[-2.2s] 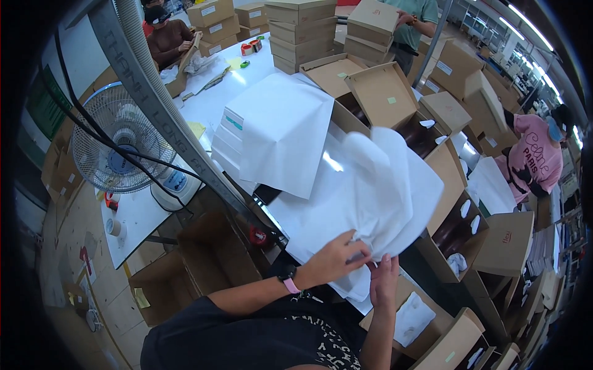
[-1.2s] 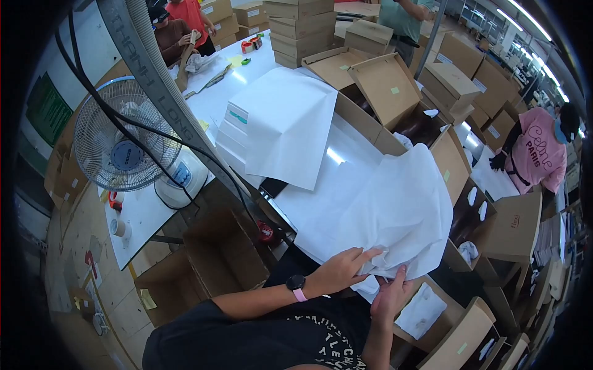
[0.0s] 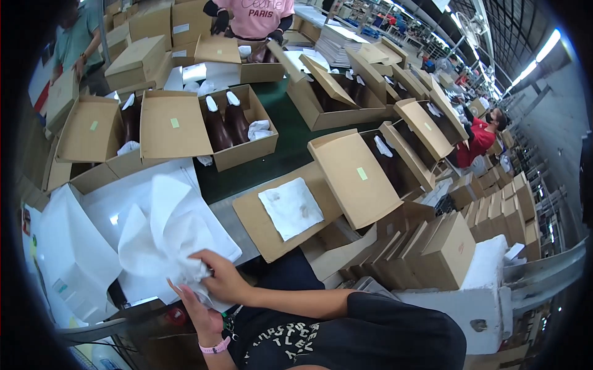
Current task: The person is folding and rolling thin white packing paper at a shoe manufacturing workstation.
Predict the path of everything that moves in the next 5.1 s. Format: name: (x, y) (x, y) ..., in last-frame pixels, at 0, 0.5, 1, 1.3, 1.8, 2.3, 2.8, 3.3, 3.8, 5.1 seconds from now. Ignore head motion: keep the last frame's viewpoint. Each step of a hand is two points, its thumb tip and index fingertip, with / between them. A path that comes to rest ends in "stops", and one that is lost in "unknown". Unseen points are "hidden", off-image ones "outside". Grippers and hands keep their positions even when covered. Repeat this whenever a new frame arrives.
white packing paper bundle: (169, 239) (172, 253) (177, 235) (174, 226) (167, 234) (161, 229) (159, 229) (155, 219) (162, 215) (177, 240)
left hand: (176, 284)/(175, 268) (178, 285)/(182, 275) (168, 257)/(182, 246) (169, 267)/(170, 260) (183, 282)/(179, 279) (184, 273)/(168, 254) (173, 252)/(167, 246) (164, 243)/(152, 225) (166, 246)/(158, 230) (183, 260)/(175, 245)
right hand: (203, 277)/(190, 256) (198, 299)/(186, 267) (205, 285)/(180, 259) (198, 264)/(183, 247) (196, 271)/(178, 260) (190, 258)/(177, 250) (174, 240)/(167, 225) (173, 234)/(171, 228) (176, 197)/(178, 194) (194, 251)/(191, 243)

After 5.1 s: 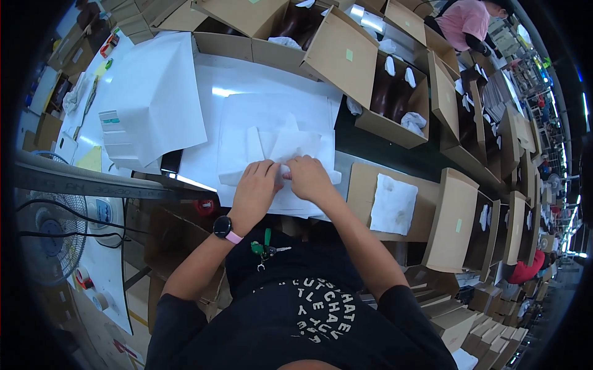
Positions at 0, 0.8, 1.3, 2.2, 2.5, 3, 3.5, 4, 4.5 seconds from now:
white packing paper bundle: (281, 157) (269, 158) (265, 149) (270, 142) (275, 137) (269, 125) (278, 157) (280, 190) (286, 219)
left hand: (273, 180)/(278, 162) (276, 186)/(278, 167) (271, 169)/(276, 157) (264, 143)/(268, 136) (271, 136)/(274, 126) (263, 140)/(258, 130) (296, 177)/(290, 152) (303, 213)/(301, 179) (282, 193)/(302, 183)
right hand: (287, 177)/(289, 168) (281, 153)/(285, 156) (281, 170)/(282, 158) (276, 152)/(273, 140) (282, 143)/(285, 134) (283, 136)/(285, 119) (278, 196)/(291, 169) (285, 223)/(295, 195) (299, 256)/(272, 260)

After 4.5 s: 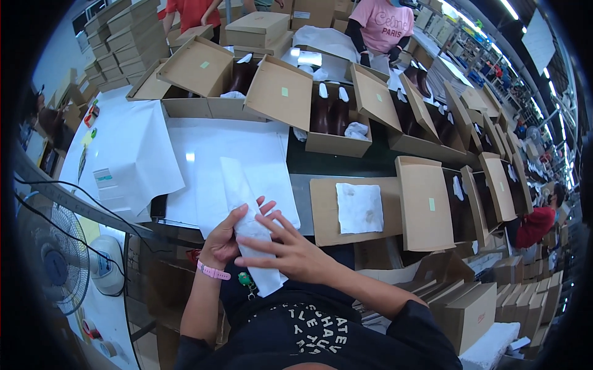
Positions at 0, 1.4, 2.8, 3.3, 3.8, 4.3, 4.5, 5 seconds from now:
white packing paper bundle: (250, 227) (277, 236) (260, 237) (271, 236) (274, 232) (277, 232) (278, 234) (274, 237)
left hand: (242, 205)/(261, 200) (282, 270)/(288, 242) (274, 257)/(255, 204) (268, 259)/(263, 207) (253, 242)/(272, 212) (257, 245)/(271, 208) (258, 247)/(274, 211) (263, 258)/(286, 233)
right hand: (271, 260)/(240, 258) (277, 232)/(277, 214) (277, 242)/(281, 208) (287, 254)/(276, 209) (277, 241)/(274, 207) (284, 251)/(282, 237) (283, 248)/(285, 237) (280, 241)/(274, 208)

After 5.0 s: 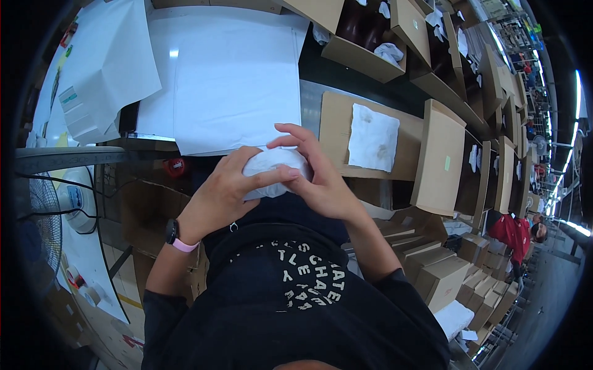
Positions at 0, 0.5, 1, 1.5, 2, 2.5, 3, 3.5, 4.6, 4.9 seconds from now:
white packing paper bundle: (275, 168) (269, 178) (246, 163) (235, 148) (239, 199) (255, 203) (250, 190) (256, 196) (255, 236) (265, 234)
left hand: (256, 191)/(295, 168) (275, 204)/(272, 139) (234, 144)/(247, 127) (205, 145)/(223, 126) (231, 233)/(216, 168) (255, 219)/(254, 175) (254, 221)/(254, 166) (253, 192)/(250, 167) (280, 277)/(264, 208) (282, 254)/(270, 179)
right hand: (283, 176)/(281, 127) (284, 160)/(279, 113) (251, 139)/(253, 95) (252, 172)/(250, 154) (257, 221)/(242, 176) (267, 212)/(258, 176) (260, 196)/(257, 164) (264, 213)/(258, 163) (299, 276)/(286, 193) (282, 206)/(253, 197)

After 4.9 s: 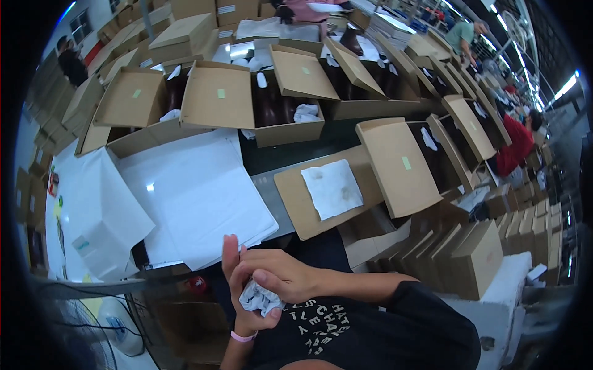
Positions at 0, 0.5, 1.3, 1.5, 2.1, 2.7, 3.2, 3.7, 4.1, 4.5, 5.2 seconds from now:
white packing paper bundle: (261, 296) (257, 268) (457, 38) hidden hidden hidden hidden hidden hidden hidden hidden
white packing paper sheet: (107, 211) (107, 211) (107, 211) (107, 211) (107, 211) (111, 202) (111, 200) (208, 209) (254, 194) (295, 215) (291, 184)
left hand: (285, 307)/(248, 259) (257, 267)/(248, 227) (177, 219)/(171, 204) (155, 223)/(152, 210) (109, 214)/(105, 203) (108, 203)/(100, 200) (97, 202)/(97, 203) (183, 212)/(190, 205) (229, 224)/(219, 210) (249, 221)/(257, 219) (91, 191)/(85, 193)
right hand: (257, 272)/(246, 275) (247, 244)/(247, 246) (446, 40)/(463, 35) (490, 31)/(511, 28) (433, 102)/(428, 94) (325, 256)/(304, 256) (265, 228)/(254, 225) (211, 185)/(212, 190) (255, 216)/(268, 217) (275, 217)/(273, 213) (293, 193)/(300, 165)

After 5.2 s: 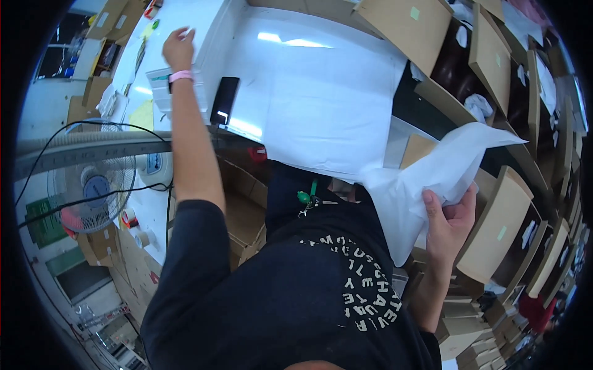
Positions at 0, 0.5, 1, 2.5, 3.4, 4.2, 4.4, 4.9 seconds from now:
white packing paper sheet: (431, 180) (431, 164) (407, 132) (346, 118) (325, 108) (339, 104) (334, 103) (335, 96)
white packing paper sheet: (185, 32) (204, 34) (339, 93) (341, 97) (331, 94) (337, 87) (331, 90) (333, 84)
left hand: (199, 28)/(191, 27) (183, 36)/(179, 39) (348, 161)/(341, 139) (302, 151)/(306, 129) (320, 140)/(320, 120) (335, 117)/(341, 96) (334, 123)/(340, 98) (333, 102)/(339, 85)
right hand: (426, 194)/(452, 171) (419, 179)/(437, 162) (401, 132)/(409, 118) (345, 153)/(347, 126) (336, 133)/(326, 118) (344, 110)/(345, 106) (344, 104)/(343, 99) (353, 112)/(351, 92)

